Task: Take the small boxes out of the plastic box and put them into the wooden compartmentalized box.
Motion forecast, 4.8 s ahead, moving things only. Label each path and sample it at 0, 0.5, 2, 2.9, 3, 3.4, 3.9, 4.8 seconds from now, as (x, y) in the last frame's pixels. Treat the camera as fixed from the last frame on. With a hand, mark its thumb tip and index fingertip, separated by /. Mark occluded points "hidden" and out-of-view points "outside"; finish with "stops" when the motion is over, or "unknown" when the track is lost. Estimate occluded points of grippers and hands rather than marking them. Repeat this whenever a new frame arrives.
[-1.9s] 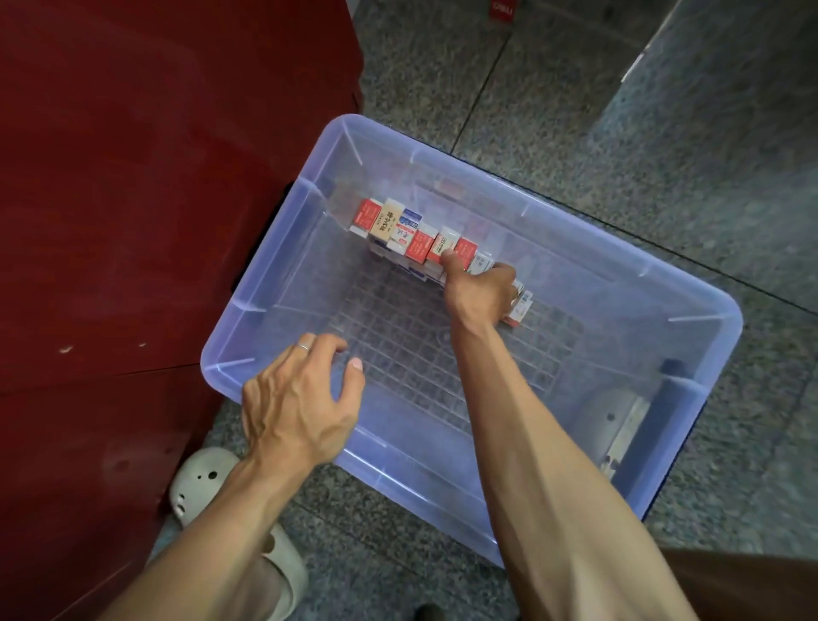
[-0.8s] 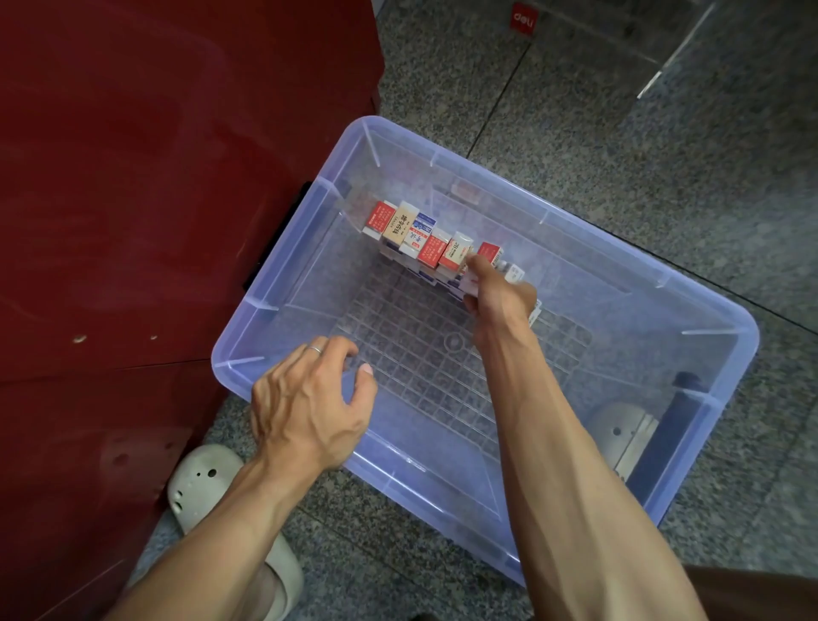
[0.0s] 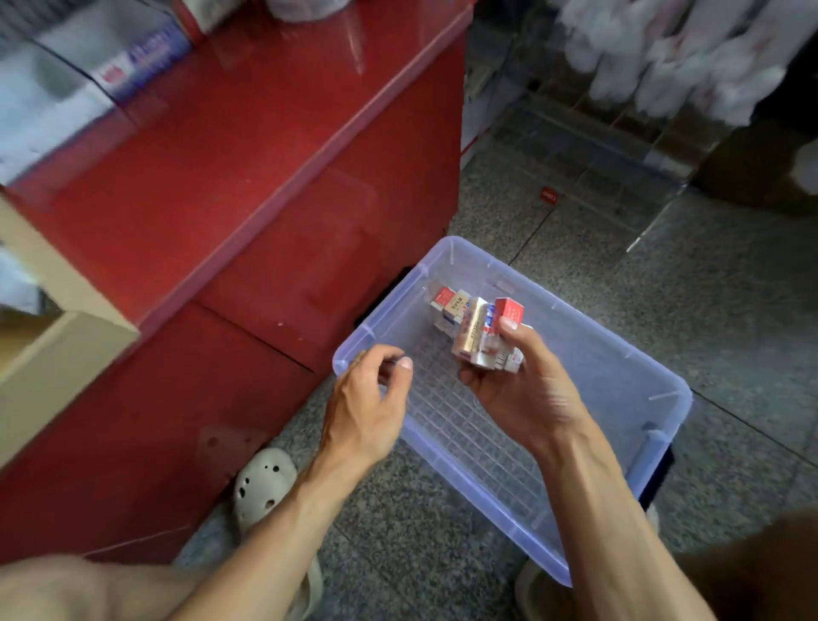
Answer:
bunch of small eraser boxes: (489, 333) (279, 435) outside outside outside outside outside outside
small beige eraser box: (470, 328) (247, 401) outside hidden hidden hidden hidden hidden
small blue and white eraser box: (489, 318) hidden outside outside outside outside outside outside
small red eraser box: (509, 314) (285, 396) outside outside outside outside outside outside
left hand: (404, 360)/(408, 361) (231, 421)/(249, 399) outside outside outside outside outside outside
right hand: (495, 325)/(466, 310) (228, 432)/(220, 411) outside outside outside outside outside outside

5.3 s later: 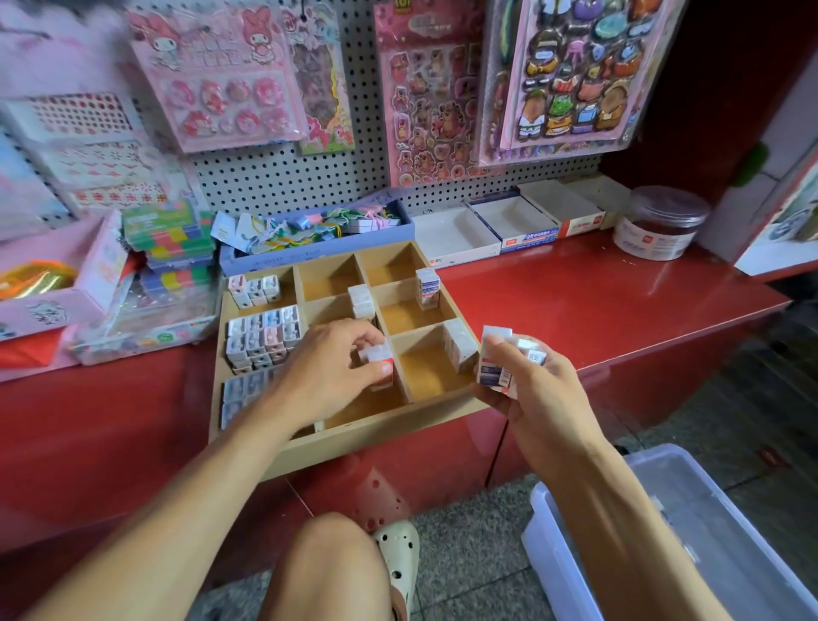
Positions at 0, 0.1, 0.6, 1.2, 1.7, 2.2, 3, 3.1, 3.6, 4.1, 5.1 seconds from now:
bunch of small eraser boxes: (509, 360) (510, 361) (491, 370) (516, 362) (526, 348) (516, 350) (487, 356) hidden hidden hidden hidden
small blue and white eraser box: (493, 360) (495, 359) (474, 370) (450, 332) (431, 290) stops
small red eraser box: hidden hidden hidden (502, 358) (512, 348) (504, 351) (457, 357) (417, 365) (390, 380) hidden hidden
small white eraser box: hidden hidden hidden (523, 365) (536, 348) (527, 348) (494, 356) (495, 363) (496, 377) (486, 377) (476, 355)
left hand: (389, 363)/(383, 344) (396, 373)/(389, 347) (391, 378)/(388, 356) (445, 353)/(458, 313) (435, 291)/(431, 275) (431, 295)/(430, 275) (449, 355)/(460, 333) (414, 363)/(426, 344) (394, 389)/(397, 369) (483, 393)/(498, 355) (475, 355)/(481, 343)
right hand: (482, 338)/(479, 336) (487, 342)/(485, 341) (470, 348)/(469, 354) (522, 311)/(492, 344) (528, 342)/(511, 333) (519, 341)/(503, 333) (484, 345)/(478, 343) (485, 345)/(482, 349) (494, 360)/(487, 351) (483, 371)/(508, 354) (683, 448)/(675, 432)

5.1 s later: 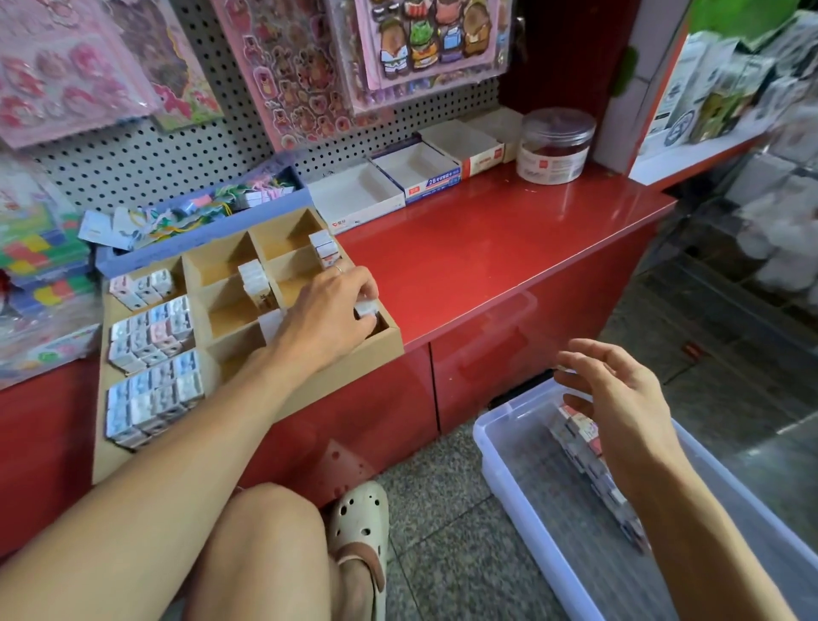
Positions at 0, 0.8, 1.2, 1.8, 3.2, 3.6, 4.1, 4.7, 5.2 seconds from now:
bunch of small eraser boxes: hidden hidden (648, 518) (648, 518) (650, 508) (647, 476) (578, 450) (448, 384) (369, 294)
small blue and white eraser box: hidden hidden hidden hidden (623, 510) (615, 477) (540, 458) (378, 401) (261, 281)
left hand: (371, 309)/(374, 296) (526, 413)/(534, 423) (578, 476)/(573, 480) (560, 491)/(542, 479) (563, 491)/(544, 476) (551, 445)/(551, 447) (478, 431)/(486, 430) (372, 400)/(376, 392) (256, 270)/(263, 260)
right hand: (570, 356)/(563, 343) (715, 456)/(707, 442) (719, 549)/(710, 539) (640, 508)/(647, 526) (640, 488)/(642, 492) (635, 454)/(633, 451) (570, 427)/(559, 414) (430, 355)/(413, 356) (358, 270)/(355, 271)

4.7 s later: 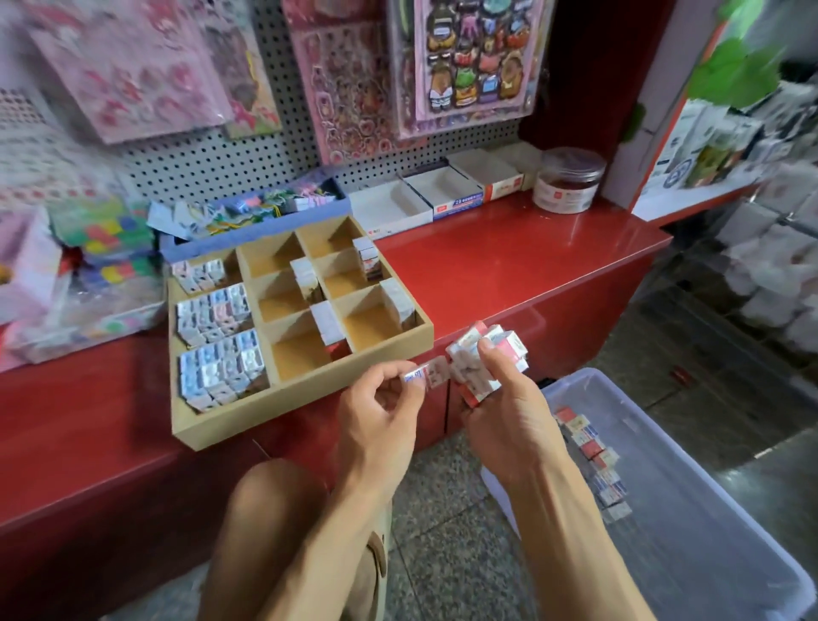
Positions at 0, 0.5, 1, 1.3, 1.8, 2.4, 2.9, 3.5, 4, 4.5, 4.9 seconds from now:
bunch of small eraser boxes: (486, 364) (424, 288) (432, 269) (425, 272) (400, 282) (402, 308) (407, 318) (417, 321) (479, 325) (491, 332) (482, 333)
small blue and white eraser box: (427, 375) (332, 277) (373, 258) (365, 250) (367, 255) (370, 262) stops
small red and white eraser box: hidden (407, 271) (415, 258) (405, 264) (373, 270) (318, 337) (335, 344) hidden hidden hidden hidden
small white eraser box: hidden hidden hidden hidden hidden (387, 307) (390, 315) (394, 317) (372, 304) (409, 314) (411, 317)
small red eraser box: hidden hidden hidden (440, 262) (418, 271) (417, 291) (422, 302) (429, 308) (482, 310) (491, 318) (470, 324)
left hand: (415, 377)/(421, 370) (320, 263)/(328, 256) (374, 256)/(372, 245) (380, 241)/(379, 246) (378, 267)/(389, 258) (315, 336)/(317, 324) (333, 336)/(328, 337) (403, 337)/(393, 312) (372, 315)/(382, 296) (415, 329)/(410, 305) (413, 321)/(410, 308)
right hand: (472, 341)/(453, 343) (415, 269)/(408, 270) (418, 257)/(411, 262) (406, 261)/(401, 266) (385, 272)/(374, 275) (381, 292)/(378, 290) (388, 312)/(386, 305) (391, 318)/(384, 309) (442, 318)/(455, 315) (455, 320)/(470, 324) (450, 324)/(460, 328)

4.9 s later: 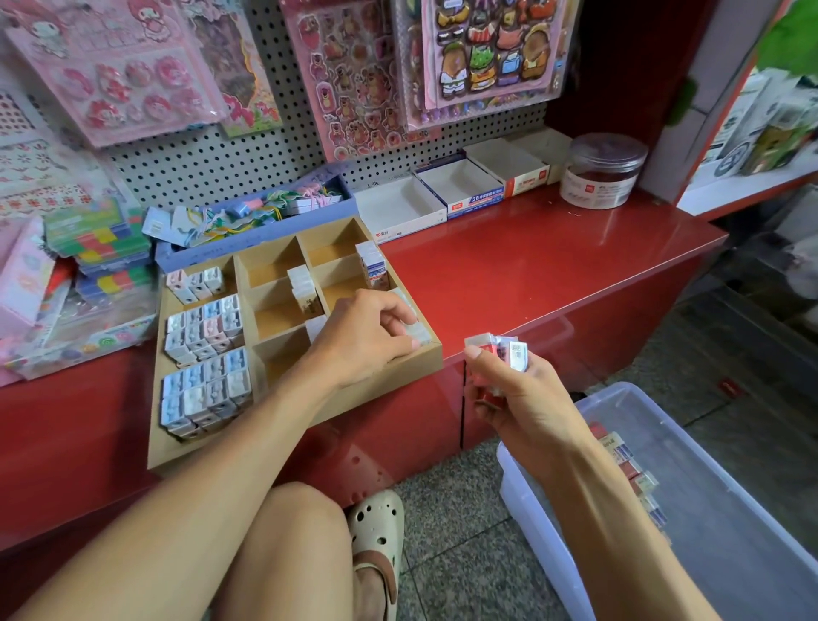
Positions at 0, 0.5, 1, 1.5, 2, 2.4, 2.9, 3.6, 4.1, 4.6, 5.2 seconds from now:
bunch of small eraser boxes: (496, 362) (443, 363) (429, 368) (426, 365) (397, 364) (436, 321) (443, 305) (404, 320) hidden hidden hidden
small red eraser box: (482, 350) (421, 355) (317, 369) (332, 371) stops
small blue and white eraser box: (502, 351) (459, 353) (419, 354) (414, 353) (384, 356) (381, 298) (378, 267) (376, 270) stops
small white eraser box: hidden hidden hidden hidden (408, 353) (436, 305) (440, 290) (391, 300) (282, 327) (304, 299) (379, 307)
small red and white eraser box: hidden hidden hidden hidden (395, 396) (435, 350) (447, 331) (409, 336) (403, 348) (413, 337) (416, 315)
left hand: (419, 341)/(415, 326) (408, 362)/(409, 339) (311, 373)/(322, 357) (332, 374)/(338, 362) (352, 340)/(351, 351) (365, 294)/(369, 284) (376, 271)/(376, 261) (377, 294)/(391, 285) (278, 321)/(290, 310) (292, 291)/(308, 281) (377, 300)/(382, 292)
right hand: (459, 348)/(471, 354) (420, 334)/(404, 347) (428, 359)/(401, 348) (423, 356)/(398, 347) (395, 349)/(373, 348) (428, 295)/(421, 310) (432, 277)/(432, 303) (378, 300)/(393, 308) (395, 336)/(385, 321) (423, 316)/(426, 309) (424, 320)/(433, 322)

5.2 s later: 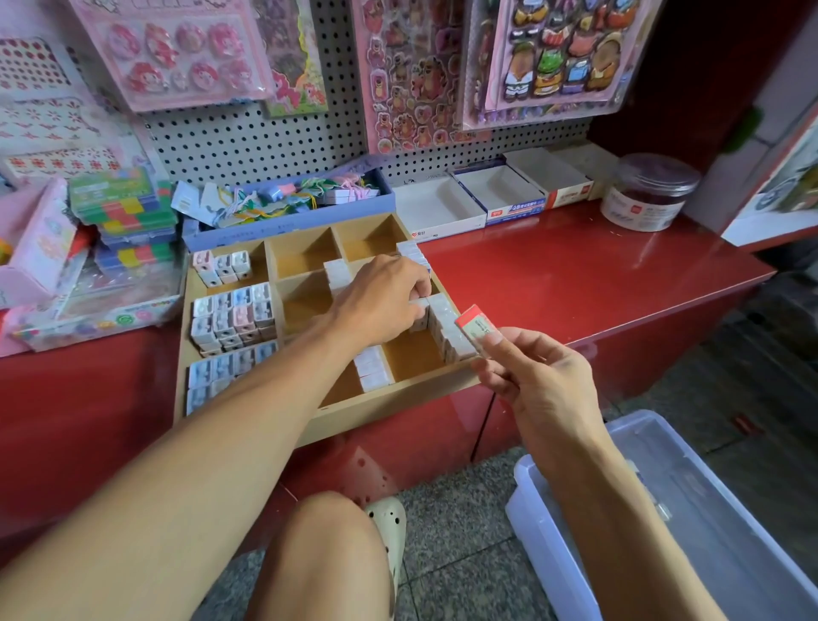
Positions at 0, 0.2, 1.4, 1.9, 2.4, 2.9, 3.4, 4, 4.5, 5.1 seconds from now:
small red and white eraser box: (477, 328) (472, 328) (333, 330) (335, 344) (375, 368) hidden hidden hidden hidden hidden
bunch of red and beige eraser boxes: hidden hidden hidden hidden hidden (654, 510) (654, 510) (643, 506) stops
left hand: (420, 304)/(426, 296) (421, 290)/(426, 272) (334, 325)/(347, 311) (342, 314)/(333, 301) (576, 489)/(589, 500) (627, 546)/(622, 548) (603, 535)/(586, 516) (602, 537)/(581, 521) stops
right hand: (483, 333)/(488, 336) (474, 339)/(484, 337) (583, 386)/(572, 369) (597, 391)/(588, 372) (775, 568)/(764, 550) (751, 620)/(742, 610) (663, 560)/(663, 562) (626, 482)/(638, 515) (611, 478)/(623, 504) (617, 476)/(621, 492)

